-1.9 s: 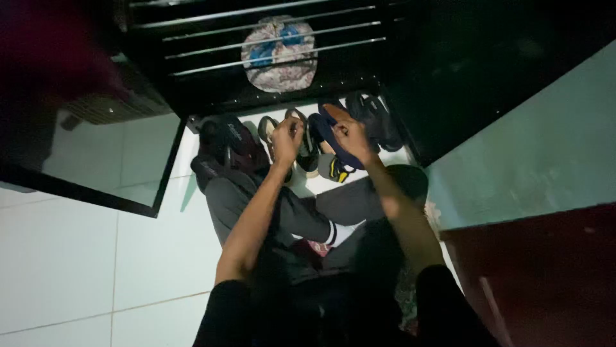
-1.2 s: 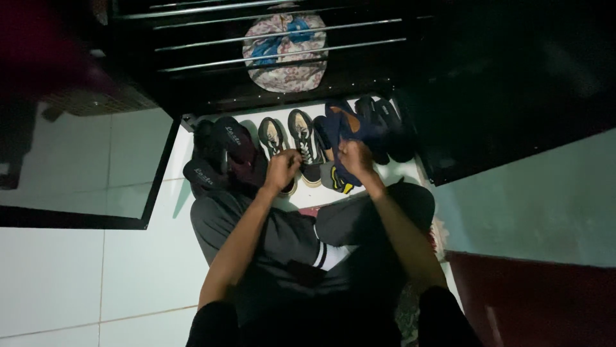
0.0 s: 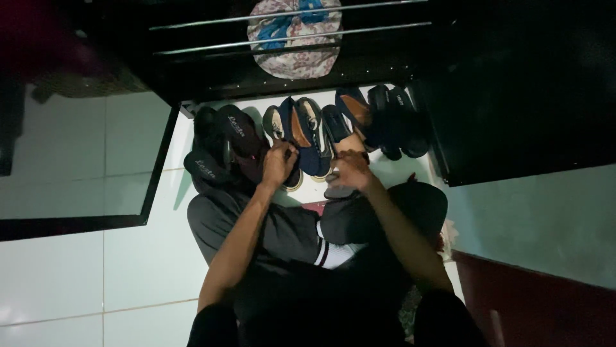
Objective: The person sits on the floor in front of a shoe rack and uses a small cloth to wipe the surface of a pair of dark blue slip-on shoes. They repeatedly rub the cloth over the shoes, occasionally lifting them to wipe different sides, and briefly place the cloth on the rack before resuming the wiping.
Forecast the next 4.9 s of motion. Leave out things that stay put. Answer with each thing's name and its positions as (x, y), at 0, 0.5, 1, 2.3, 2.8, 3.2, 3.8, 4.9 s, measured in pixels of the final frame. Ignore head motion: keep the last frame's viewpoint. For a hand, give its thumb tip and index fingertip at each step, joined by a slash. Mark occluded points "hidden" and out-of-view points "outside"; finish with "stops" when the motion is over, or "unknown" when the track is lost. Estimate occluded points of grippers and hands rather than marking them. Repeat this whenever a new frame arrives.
small gray cloth with yellow marks: (340, 186) (329, 168) (326, 156) (315, 159) (312, 150) (323, 145) (330, 152) (332, 144)
left hand: (297, 152)/(295, 151) (319, 175)/(315, 163) (304, 155)/(301, 151) (306, 158)/(296, 149) (311, 160)/(302, 148) (307, 162)/(311, 154) (303, 167)/(299, 164) (294, 160)/(287, 149)
right hand: (326, 187)/(329, 169) (329, 156)/(325, 151) (336, 148)/(339, 137) (323, 152)/(327, 144) (321, 146)/(326, 139) (323, 153)/(330, 139) (326, 155)/(330, 144) (332, 152)/(336, 137)

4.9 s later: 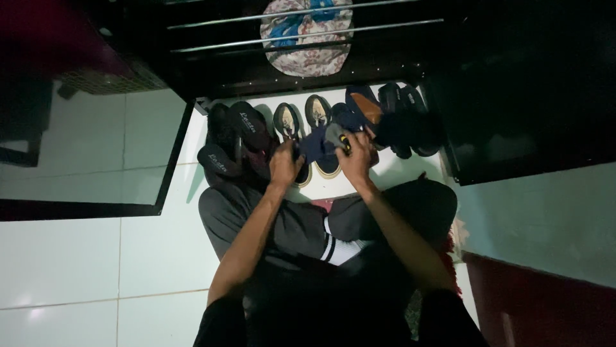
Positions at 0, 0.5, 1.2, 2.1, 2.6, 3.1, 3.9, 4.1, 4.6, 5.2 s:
dark blue slip-on shoe: (321, 141) (322, 136) (330, 129) (309, 142) (316, 136) (314, 139) (303, 142) (320, 136) (315, 140) (308, 142)
small gray cloth with yellow marks: (338, 137) (337, 138) (299, 139) (304, 126) (345, 127) (297, 134) (301, 128) (285, 140) (343, 128) (298, 134)
left hand: (302, 156)/(295, 145) (298, 154)/(293, 148) (296, 151)/(294, 144) (281, 148)/(278, 143) (277, 151)/(275, 145) (275, 152)/(274, 145) (278, 147)/(275, 140) (278, 152)/(275, 141) stops
right hand: (339, 148)/(344, 133) (337, 150)/(341, 132) (305, 147)/(297, 139) (312, 137)/(307, 125) (351, 133)/(354, 128) (305, 146)/(297, 135) (309, 140)/(304, 128) (291, 150)/(284, 142) (347, 135)/(346, 128) (303, 144)/(297, 136)

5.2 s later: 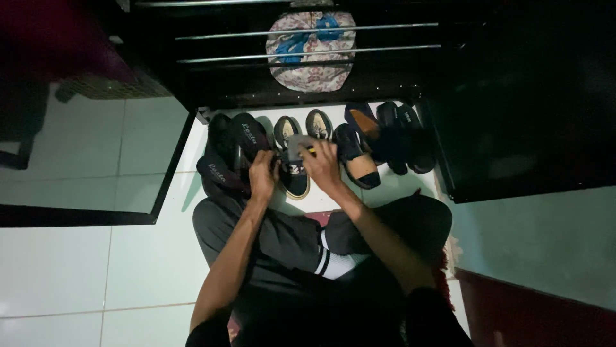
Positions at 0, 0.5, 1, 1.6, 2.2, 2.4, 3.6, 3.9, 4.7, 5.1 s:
dark blue slip-on shoe: (308, 154) (312, 151) (307, 151) (306, 150) (313, 148) (314, 145) (317, 141) (321, 138) (316, 133) (311, 137)
small gray cloth with yellow marks: (299, 147) (333, 137) (315, 138) (315, 140) (304, 177) (307, 170) (328, 131) (302, 157) (297, 154) (328, 125)
left hand: (279, 161)/(278, 156) (279, 159)/(277, 153) (278, 159)/(277, 152) (280, 158)/(277, 153) (274, 155)/(276, 154) (277, 158)/(276, 148) (296, 167)/(293, 162) (294, 169)/(292, 161) (291, 165)/(288, 157) (292, 163)/(289, 158)
right hand: (303, 156)/(298, 149) (336, 150)/(338, 142) (318, 153)/(318, 142) (319, 155)/(315, 143) (307, 189)/(304, 184) (314, 176)/(311, 172) (329, 145)/(330, 133) (311, 170)/(304, 160) (302, 168)/(298, 159) (334, 132)/(334, 134)

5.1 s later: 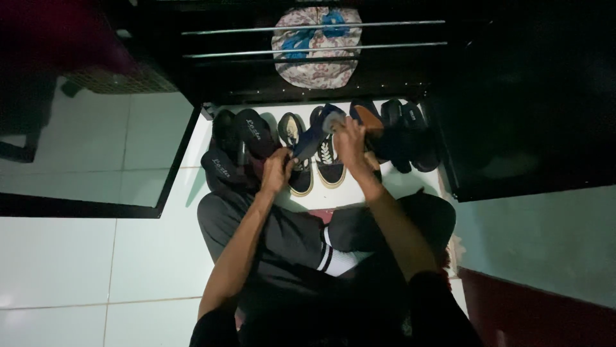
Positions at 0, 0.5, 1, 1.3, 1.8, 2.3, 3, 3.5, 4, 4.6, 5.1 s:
dark blue slip-on shoe: (316, 134) (326, 131) (323, 142) (322, 145) (327, 143) (327, 146) (325, 143) (326, 144) (324, 142) (322, 144) (323, 147)
small gray cloth with yellow marks: (333, 121) (301, 151) (344, 137) (343, 141) (303, 162) (343, 141) (334, 149) (325, 155) (342, 140) (337, 148) (342, 143)
right hand: (338, 129)/(338, 131) (303, 164)/(296, 156) (346, 150)/(346, 140) (344, 155)/(342, 141) (311, 172)/(303, 164) (345, 145)/(345, 142) (339, 158)/(333, 146) (330, 162)/(326, 152) (350, 139)/(352, 130) (346, 151)/(344, 142) (347, 149)/(349, 140)

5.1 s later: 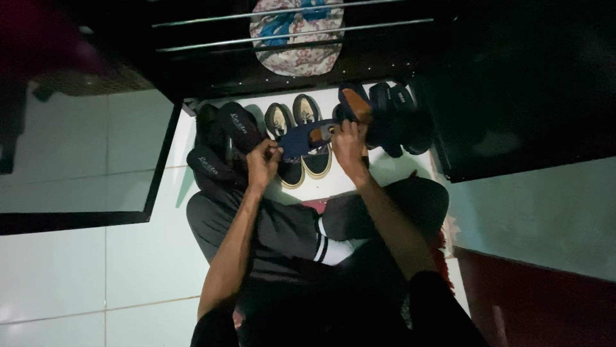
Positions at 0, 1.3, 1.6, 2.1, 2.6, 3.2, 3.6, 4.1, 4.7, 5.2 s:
small gray cloth with yellow marks: (329, 131) (318, 144) (321, 138) (314, 125) (343, 137) (299, 133) (326, 126) (327, 129) (286, 136) (342, 130)
right hand: (335, 137)/(337, 128) (327, 149)/(329, 144) (327, 143)/(329, 135) (313, 130)/(311, 127) (345, 139)/(343, 133) (310, 146)/(301, 135) (329, 136)/(331, 126) (333, 138)/(326, 127) (284, 144)/(276, 130) (345, 143)/(339, 130)

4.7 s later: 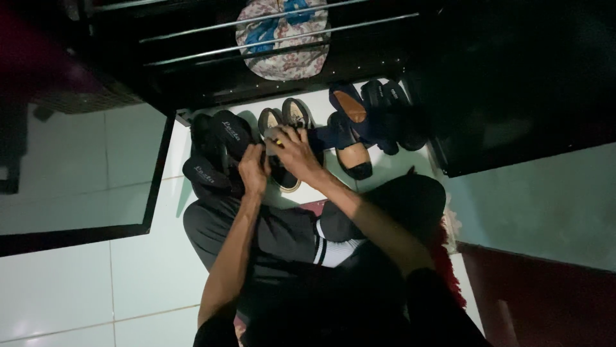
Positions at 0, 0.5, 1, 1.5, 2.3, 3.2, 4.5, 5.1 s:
dark blue slip-on shoe: (310, 140) (302, 142) (306, 136) (294, 141) (301, 136) (308, 148) (295, 151) (300, 145)
small gray cloth with yellow marks: (274, 141) (333, 131) (275, 144) (293, 127) (322, 142) (294, 152) (306, 149) (294, 144)
right hand: (273, 148)/(264, 135) (337, 143)/(330, 130) (282, 152)/(271, 146) (299, 138)/(291, 128) (327, 149)/(318, 136) (301, 164)/(291, 156) (307, 157)/(301, 152) (297, 153)/(288, 148)

